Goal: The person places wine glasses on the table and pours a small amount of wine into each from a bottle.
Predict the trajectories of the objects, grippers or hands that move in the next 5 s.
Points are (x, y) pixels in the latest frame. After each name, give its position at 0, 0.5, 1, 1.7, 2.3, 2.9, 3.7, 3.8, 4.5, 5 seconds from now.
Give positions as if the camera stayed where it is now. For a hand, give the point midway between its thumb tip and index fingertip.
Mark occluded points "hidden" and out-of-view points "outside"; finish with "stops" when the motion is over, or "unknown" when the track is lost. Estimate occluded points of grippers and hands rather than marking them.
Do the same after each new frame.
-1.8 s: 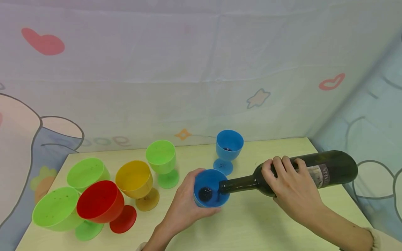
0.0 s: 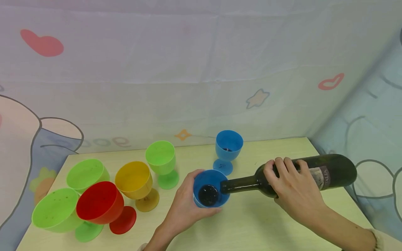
dark green wine bottle: (298, 176) (294, 182) (290, 185) (284, 184) (294, 176) (299, 173) (303, 171) (305, 171) (308, 173) (311, 174)
blue plastic goblet: (210, 190) (210, 191) (209, 190) (201, 183) (196, 180) (197, 174) (200, 159) (200, 158) (202, 153) (202, 152)
left hand: (210, 184) (210, 185) (209, 184) (200, 175) (195, 170) (194, 163) (198, 146) (198, 145) (200, 139) (199, 138)
right hand: (266, 177) (267, 180) (266, 181) (268, 180) (283, 169) (291, 164) (298, 163) (299, 163) (302, 164) (304, 165)

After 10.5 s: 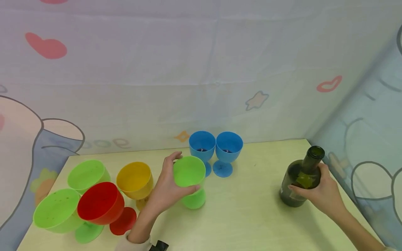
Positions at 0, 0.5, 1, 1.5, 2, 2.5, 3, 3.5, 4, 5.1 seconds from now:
dark green wine bottle: (301, 178) (294, 179) (292, 178) (290, 177) (283, 178) (276, 184) (283, 188) (288, 186) (292, 184) (296, 173)
green plastic goblet: (191, 181) (195, 183) (196, 183) (197, 182) (201, 183) (206, 186) (209, 186) (212, 187) (212, 186) (211, 183)
left hand: (189, 165) (195, 169) (195, 170) (197, 172) (199, 176) (205, 179) (208, 181) (210, 183) (211, 182) (210, 178)
right hand: (295, 172) (286, 172) (284, 172) (283, 170) (275, 173) (270, 180) (265, 184) (266, 182) (265, 181) (265, 171)

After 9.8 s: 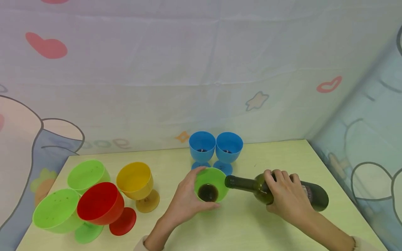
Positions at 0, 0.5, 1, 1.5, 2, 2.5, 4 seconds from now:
dark green wine bottle: (282, 191) (278, 185) (287, 178) (292, 175) (295, 175) (297, 175) (299, 176)
green plastic goblet: (210, 188) (202, 186) (193, 183) (188, 180) (183, 176) (179, 171) (176, 157)
left hand: (211, 181) (202, 177) (193, 173) (187, 169) (182, 164) (178, 158) (174, 143)
right hand: (262, 187) (265, 181) (277, 171) (283, 166) (287, 165) (289, 166) (293, 166)

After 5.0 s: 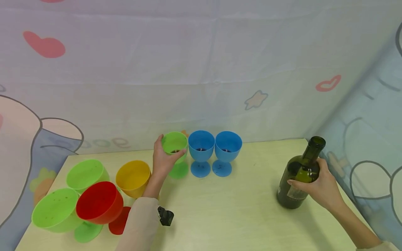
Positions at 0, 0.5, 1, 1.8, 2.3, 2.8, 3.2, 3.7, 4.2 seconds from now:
left hand: (173, 141) (173, 141) (175, 146) (176, 156) (167, 161) (149, 164) (141, 167) (140, 170) (140, 172)

